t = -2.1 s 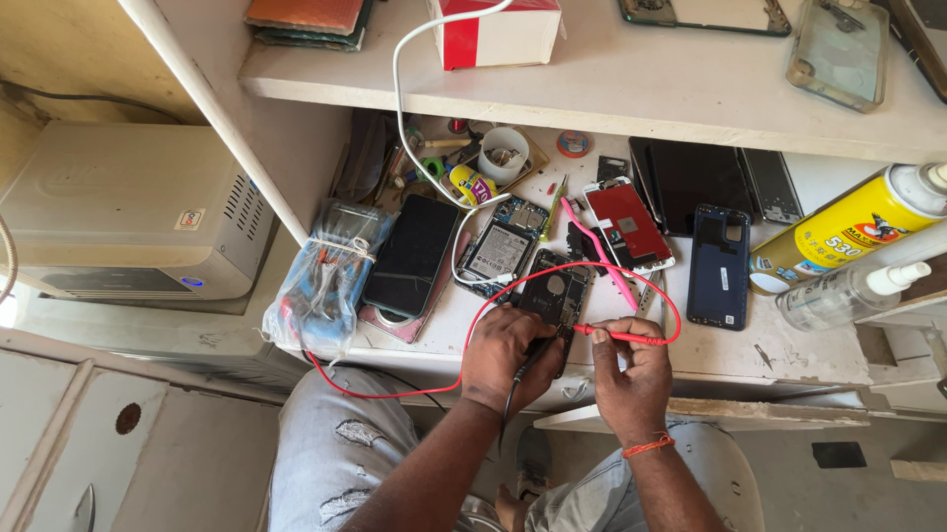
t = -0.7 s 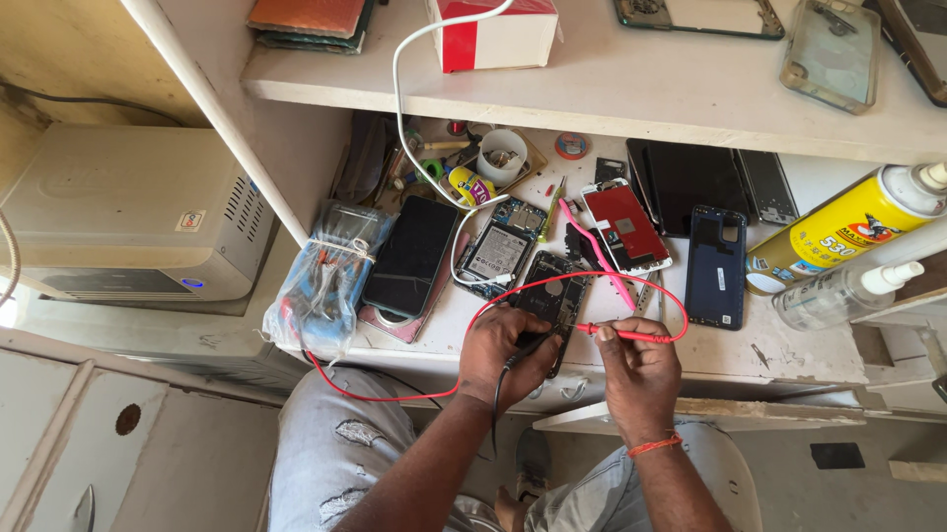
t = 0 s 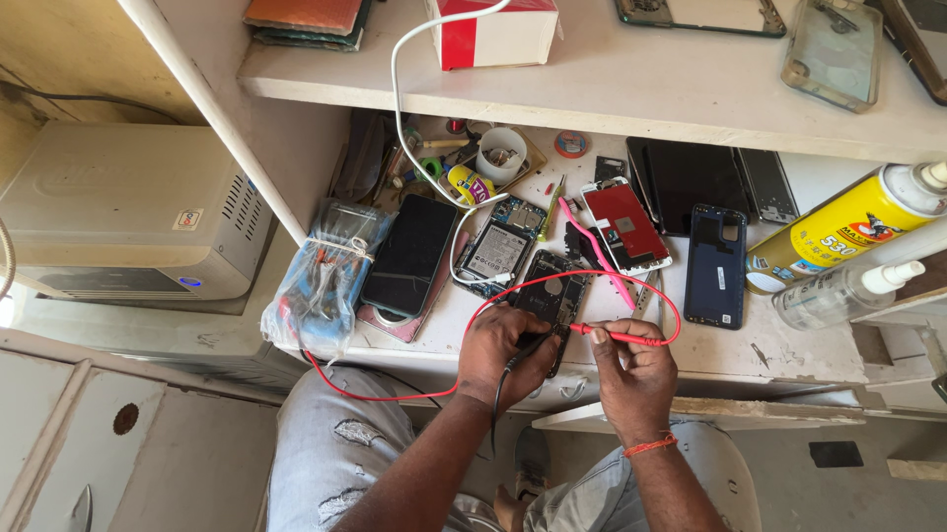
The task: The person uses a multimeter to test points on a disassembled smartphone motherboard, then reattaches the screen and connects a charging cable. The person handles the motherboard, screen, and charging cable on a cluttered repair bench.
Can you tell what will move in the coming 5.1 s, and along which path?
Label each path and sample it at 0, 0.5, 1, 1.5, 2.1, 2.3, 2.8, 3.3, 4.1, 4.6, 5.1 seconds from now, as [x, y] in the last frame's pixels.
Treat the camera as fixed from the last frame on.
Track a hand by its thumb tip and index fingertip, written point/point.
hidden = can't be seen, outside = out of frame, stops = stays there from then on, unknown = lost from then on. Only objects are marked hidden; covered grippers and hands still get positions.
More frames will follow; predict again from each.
red multimeter probe: [618, 335] [619, 335] [618, 336] [617, 337] [615, 336] [616, 335] [622, 332] [634, 360] [590, 378] [500, 486] hidden
black multimeter probe: [527, 350] [526, 352] [527, 352] [529, 352] [528, 352] [525, 351] [473, 317] [464, 313] [505, 417] hidden hidden
left hand: [553, 344]/[543, 332] [552, 345]/[542, 331] [553, 346]/[543, 333] [553, 346]/[543, 331] [552, 347]/[542, 332] [553, 344]/[543, 330] [520, 306]/[510, 301] [512, 300]/[504, 295] [544, 407]/[533, 389] [481, 422]/[480, 413] [437, 385]/[470, 413]
right hand: [595, 335]/[608, 327] [595, 335]/[609, 328] [595, 335]/[607, 328] [594, 334]/[608, 328] [594, 334]/[607, 328] [598, 333]/[612, 326] [609, 330]/[620, 326] [633, 333]/[610, 345] [570, 378]/[582, 352] [506, 506]/[497, 484] [530, 483]/[523, 461]

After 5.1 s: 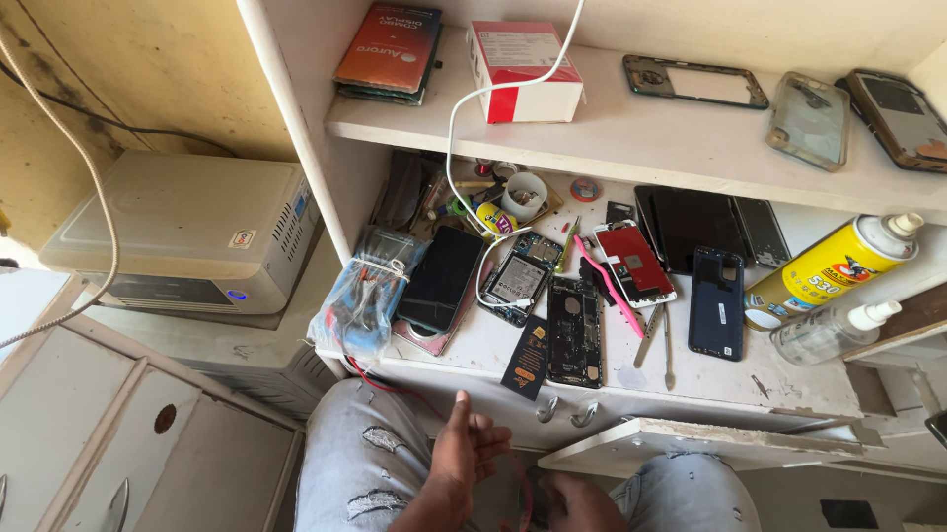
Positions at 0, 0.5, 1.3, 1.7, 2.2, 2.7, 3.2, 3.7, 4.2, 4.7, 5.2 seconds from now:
black phone battery with orange print: [528, 356] [529, 353] [554, 403] [604, 363] [585, 331] [572, 326] [578, 328] stops
left hand: [461, 396]/[489, 425] [521, 369]/[518, 391] [512, 409]/[520, 410] [510, 398]/[509, 389] [546, 342]/[546, 334] [556, 344]/[546, 343] [561, 355]/[551, 340] [566, 363]/[557, 329] [566, 367]/[553, 310] [566, 366]/[559, 318] [564, 366]/[559, 318]
right hand: [544, 499]/[537, 477] [596, 375]/[579, 395] [620, 397]/[605, 395] [638, 398]/[629, 396] [609, 368]/[612, 360] [586, 377]/[583, 357] [589, 374]/[587, 356] [616, 385]/[615, 360] [589, 376]/[587, 349] [606, 363]/[604, 339] [604, 359]/[598, 340]

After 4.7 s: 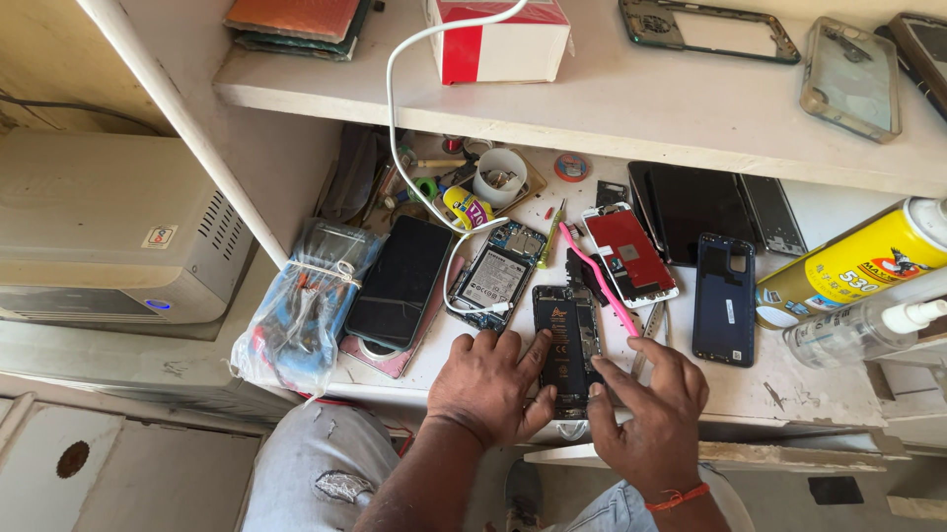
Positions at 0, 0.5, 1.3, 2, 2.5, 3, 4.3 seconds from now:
right hand: [600, 391]/[598, 361] [598, 386]/[591, 362] [604, 368]/[585, 349] [599, 381]/[582, 361] [595, 378]/[579, 360] [637, 407]/[618, 388] [640, 289]/[668, 270]

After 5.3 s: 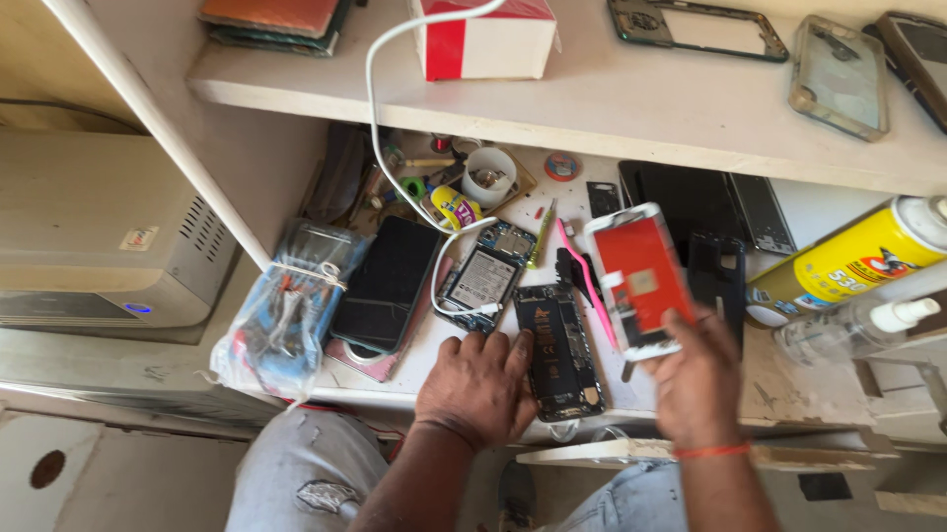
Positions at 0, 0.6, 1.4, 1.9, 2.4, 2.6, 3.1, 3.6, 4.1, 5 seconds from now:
open black phone body with motherboard: [558, 352] [556, 360] [554, 372] [554, 371] [558, 368] [558, 368] [556, 367] stops
black phone battery with orange print: [549, 349] [549, 349] [545, 368] [545, 368] [549, 365] [549, 365] [548, 364] stops
white phone screen with red backing: [642, 281] [645, 265] [615, 336] [617, 343] [620, 344] [616, 339] [609, 342] [608, 339] [605, 344] [601, 344]
left hand: [526, 395]/[521, 334] [525, 396]/[518, 345] [527, 388]/[511, 361] [532, 390]/[512, 363] [547, 390]/[520, 359] [552, 400]/[520, 356] stops
right hand: [669, 314]/[669, 304] [670, 300]/[671, 287] [639, 367]/[646, 359] [637, 378]/[648, 358] [642, 382]/[658, 351] [634, 392]/[622, 370] [628, 422]/[592, 383] [627, 424]/[589, 380] [619, 428]/[581, 384] [592, 420]/[580, 384]

